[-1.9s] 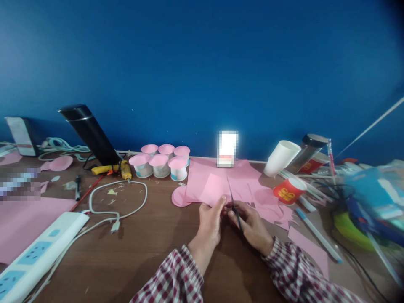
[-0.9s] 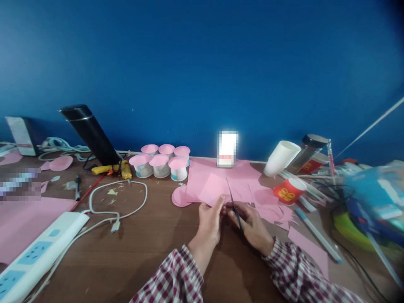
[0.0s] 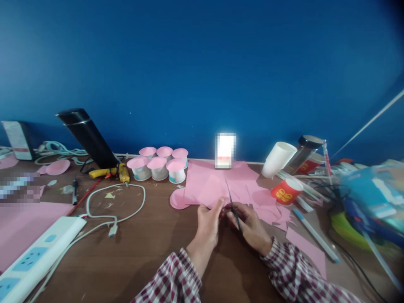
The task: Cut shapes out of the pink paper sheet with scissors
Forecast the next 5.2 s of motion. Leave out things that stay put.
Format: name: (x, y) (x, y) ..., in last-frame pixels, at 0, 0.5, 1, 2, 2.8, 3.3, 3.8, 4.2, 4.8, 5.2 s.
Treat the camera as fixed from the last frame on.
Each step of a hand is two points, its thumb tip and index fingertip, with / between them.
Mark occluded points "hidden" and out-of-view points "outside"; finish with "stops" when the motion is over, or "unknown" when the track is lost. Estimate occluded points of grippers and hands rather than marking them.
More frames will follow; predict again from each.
black-handled scissors: (233, 208) (233, 208) (232, 208) (232, 208) (233, 208) (232, 209) (233, 209) (233, 210) (247, 202) (239, 218)
small pink paper piece: (213, 192) (213, 192) (212, 191) (212, 192) (212, 192) (211, 192) (212, 192) (212, 192) (210, 188) (221, 193)
left hand: (225, 198)/(223, 205) (225, 197)/(222, 202) (223, 196)/(220, 201) (222, 196)/(220, 205) (224, 197)/(220, 204) (223, 196)/(220, 204) (223, 197)/(219, 203) (221, 196)/(219, 204) (221, 194)/(217, 196) (229, 202)/(231, 205)
right hand: (226, 214)/(224, 208) (226, 215)/(223, 207) (226, 215)/(223, 210) (227, 214)/(223, 209) (226, 215)/(223, 208) (226, 216)/(223, 208) (226, 215)/(222, 207) (228, 215)/(223, 208) (239, 203)/(246, 203) (228, 220)/(237, 218)

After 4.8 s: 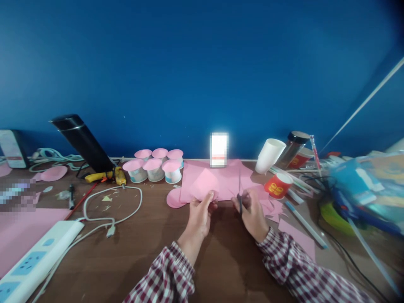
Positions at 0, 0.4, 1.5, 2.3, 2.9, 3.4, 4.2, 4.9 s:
black-handled scissors: (240, 197) (232, 212) (233, 198) (237, 203) (235, 202) (231, 201) (229, 198) (229, 199)
small pink paper piece: (205, 185) (215, 189) (215, 188) (222, 194) (220, 194) (216, 192) (206, 188) (213, 191)
left hand: (214, 191)/(211, 193) (222, 198)/(224, 201) (223, 196)/(224, 196) (229, 205)/(229, 202) (228, 204)/(228, 201) (224, 201)/(224, 199) (216, 194)/(214, 194) (219, 197)/(217, 197)
right hand: (232, 198)/(239, 198) (222, 214)/(231, 212) (229, 202)/(229, 192) (229, 203)/(228, 193) (228, 205)/(226, 193) stops

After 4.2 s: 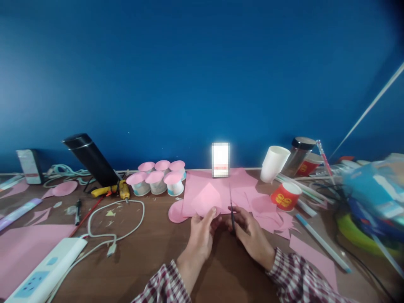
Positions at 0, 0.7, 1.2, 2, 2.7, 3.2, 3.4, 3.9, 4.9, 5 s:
black-handled scissors: (232, 212) (232, 213) (231, 211) (231, 211) (238, 205) (238, 206) stops
small pink paper piece: (208, 201) (216, 204) (216, 204) (215, 204) (216, 203) (216, 197) stops
right hand: (229, 220)/(227, 209) (229, 221)/(228, 209) (228, 220)/(227, 210) (228, 220)/(226, 209) (235, 210)/(234, 199) (234, 209)/(234, 202) (233, 210)/(234, 203) (232, 211)/(232, 203) stops

